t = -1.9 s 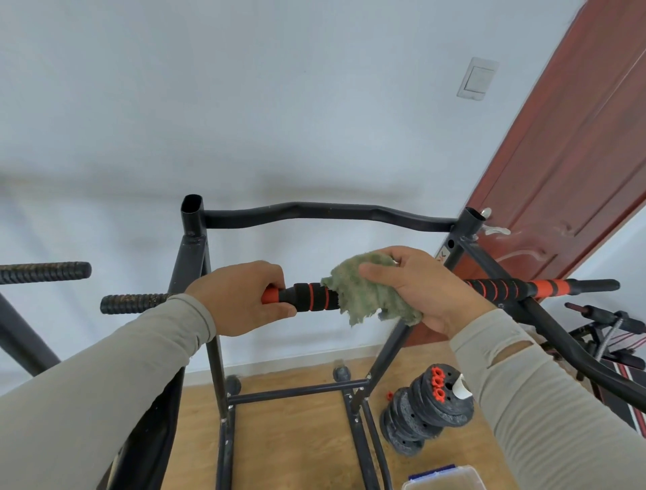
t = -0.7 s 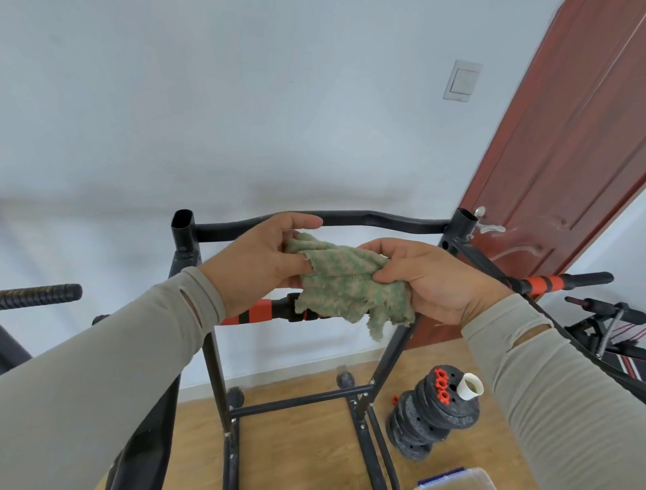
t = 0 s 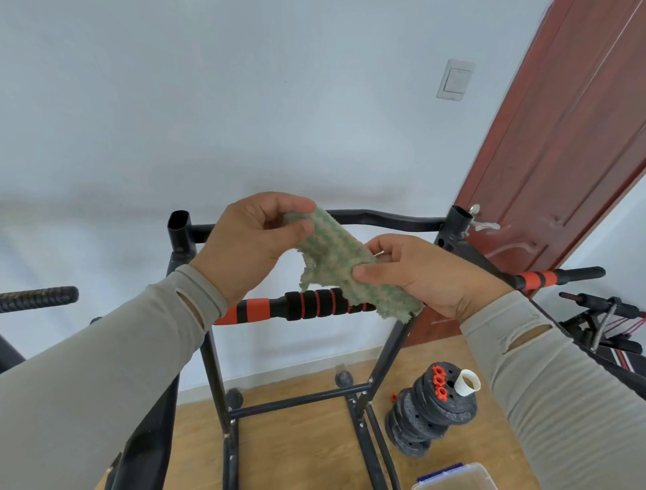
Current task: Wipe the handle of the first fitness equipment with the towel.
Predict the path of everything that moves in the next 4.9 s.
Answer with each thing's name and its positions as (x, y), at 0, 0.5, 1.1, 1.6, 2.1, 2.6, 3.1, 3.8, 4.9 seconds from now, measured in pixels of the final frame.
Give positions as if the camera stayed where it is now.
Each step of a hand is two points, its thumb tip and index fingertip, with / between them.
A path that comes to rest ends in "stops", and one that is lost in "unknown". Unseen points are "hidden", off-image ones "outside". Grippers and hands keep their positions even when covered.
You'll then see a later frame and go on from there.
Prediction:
green striped towel: (345, 263) (342, 274) (336, 280) (341, 283) (346, 266) (353, 286) (365, 263) (351, 279) (373, 267)
left hand: (305, 223)/(313, 211) (313, 264)/(319, 238) (318, 261)/(304, 253) (324, 268)/(319, 266) (302, 227)/(313, 242) (353, 245)/(349, 227) (304, 296)/(300, 273) (303, 315)/(288, 295) (306, 315)/(286, 299)
right hand: (346, 276)/(355, 266) (364, 266)/(354, 245) (364, 275)/(377, 271) (386, 258)/(364, 248) (377, 252)/(382, 247) (351, 236)/(355, 262) (366, 275)/(363, 278) (353, 279)/(355, 295) (370, 290)/(364, 292)

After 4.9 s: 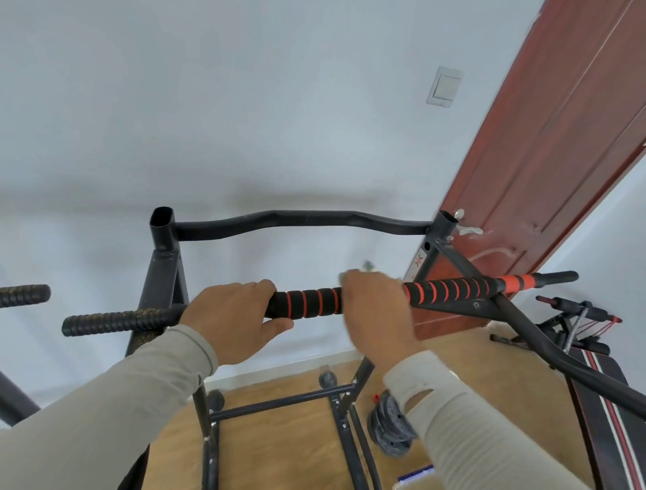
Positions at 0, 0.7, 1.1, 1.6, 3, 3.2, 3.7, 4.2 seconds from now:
green striped towel: (361, 270) (425, 272) (265, 292) (405, 272) (305, 282) (300, 285) (295, 284) (286, 284)
left hand: (293, 317)/(272, 301) (291, 316)/(272, 300) (274, 305)/(270, 299) (290, 318)/(269, 300) (236, 311)/(217, 265) (147, 322)/(127, 285) (117, 341)/(99, 303) (73, 310)/(73, 295)
right hand: (359, 292)/(352, 295) (448, 289)/(434, 279) (276, 306)/(265, 303) (426, 300)/(409, 292) (319, 274)/(304, 277) (312, 280)/(296, 282) (304, 283)/(289, 283) (296, 284)/(288, 281)

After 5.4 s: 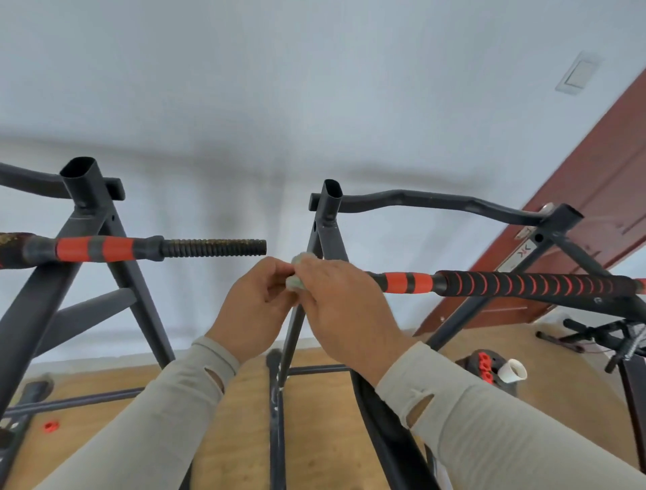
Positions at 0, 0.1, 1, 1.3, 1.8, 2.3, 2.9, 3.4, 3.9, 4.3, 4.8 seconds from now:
green striped towel: (297, 279) (295, 284) (353, 267) (289, 287) (351, 271) (361, 267) (374, 278) (426, 314) (349, 274) (352, 279) (360, 270)
left hand: (298, 288)/(299, 279) (298, 289)/(298, 278) (300, 290)/(286, 274) (298, 292)/(287, 276) (302, 286)/(305, 277) (301, 273)/(305, 274) (301, 275)/(305, 273) (302, 277)/(306, 272) (306, 277)/(305, 273) (307, 282)/(306, 275) (307, 292)/(300, 282)
right hand: (299, 283)/(298, 278) (310, 300)/(296, 276) (386, 281)/(371, 285) (300, 287)/(288, 289) (355, 266)/(364, 288) (394, 285)/(381, 286) (398, 303)/(384, 298) (429, 298)/(427, 309) (364, 278)/(359, 283) (360, 288)/(367, 288) (371, 274)/(379, 276)

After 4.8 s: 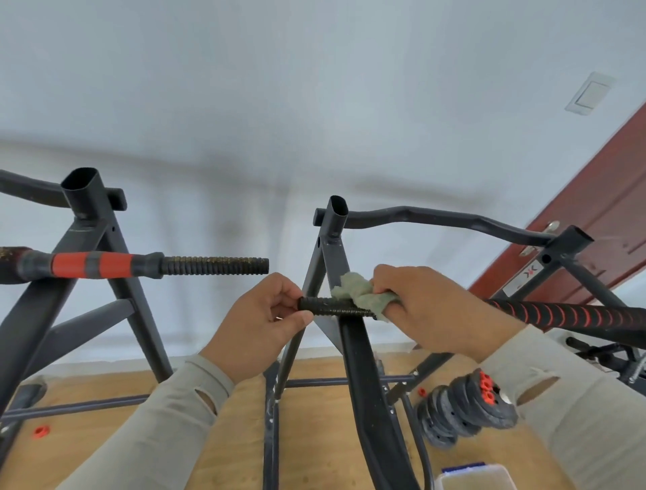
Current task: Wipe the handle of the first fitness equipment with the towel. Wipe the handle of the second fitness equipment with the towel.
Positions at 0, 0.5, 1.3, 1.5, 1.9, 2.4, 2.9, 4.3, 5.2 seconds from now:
green striped towel: (364, 294) (322, 304) (303, 309) (338, 310) (318, 309) (316, 310) (435, 324) hidden hidden
left hand: (308, 315)/(302, 305) (307, 320)/(300, 310) (307, 324)/(295, 313) (307, 324)/(297, 306) (310, 309)/(311, 310) (310, 306)/(318, 306) (317, 318)/(305, 286) unknown
right hand: (376, 298)/(384, 301) (343, 316)/(343, 318) (302, 307)/(307, 307) (370, 331)/(359, 330) (321, 313)/(313, 313) (325, 315)/(322, 310) (458, 326)/(459, 335) unknown

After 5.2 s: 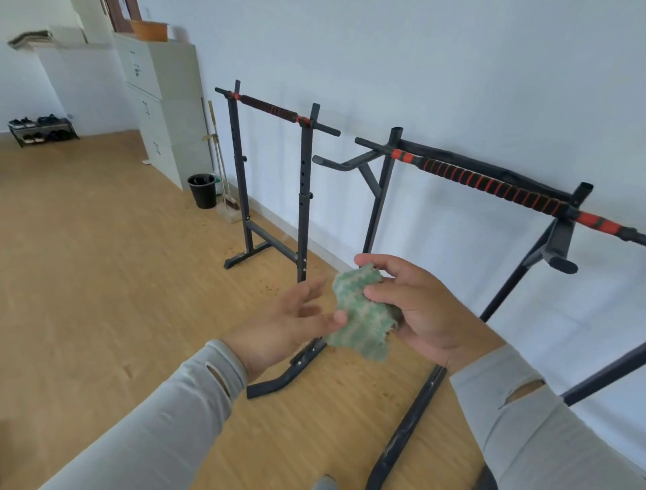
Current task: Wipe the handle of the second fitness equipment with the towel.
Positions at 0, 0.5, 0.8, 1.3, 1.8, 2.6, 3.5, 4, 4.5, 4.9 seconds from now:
green striped towel: (361, 311) (396, 237) (422, 221) (486, 173) (520, 158) outside (629, 234) outside outside outside
left hand: (351, 311)/(337, 275) (403, 215)/(410, 222) (413, 211)/(409, 199) (477, 164)/(485, 156) (515, 153)/(519, 148) (563, 195)/(567, 186) (617, 222)/(610, 221) (615, 227)/(607, 224) (619, 224)/(615, 221) (617, 226)/(613, 222)
right hand: (362, 290)/(352, 264) (417, 227)/(400, 233) (445, 220)/(447, 205) (500, 172)/(504, 174) (530, 147)/(526, 155) outside (630, 247)/(633, 228) outside outside outside/(640, 237)

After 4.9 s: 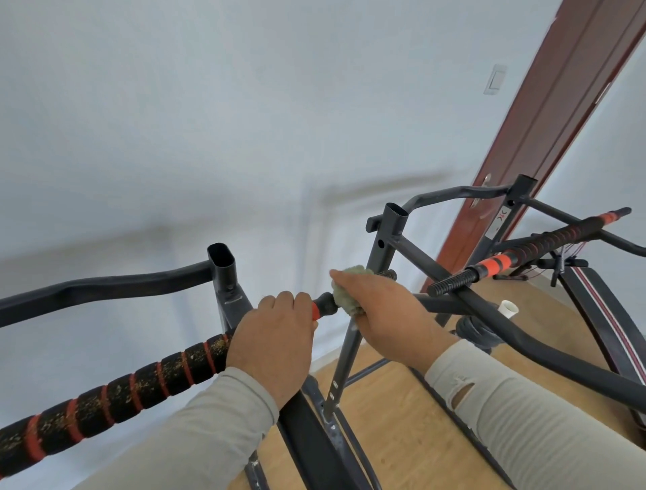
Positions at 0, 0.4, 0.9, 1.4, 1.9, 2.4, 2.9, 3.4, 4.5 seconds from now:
green striped towel: (348, 290) (350, 296) (353, 288) (351, 291) (365, 278) (374, 278) (390, 270) (377, 277) (341, 281)
left hand: (316, 314)/(303, 303) (316, 315)/(302, 303) (315, 316)/(302, 302) (313, 319)/(302, 304) (317, 315)/(303, 299) (317, 315)/(303, 301) (319, 314)/(305, 299) (316, 316)/(301, 306) (302, 322)/(293, 310)
right hand: (356, 309)/(336, 299) (367, 308)/(340, 288) (359, 304)/(348, 277) (358, 296)/(347, 283) (383, 290)/(362, 269) (388, 280)/(375, 287) (404, 284)/(391, 281) (386, 280)/(385, 293) (362, 288)/(347, 294)

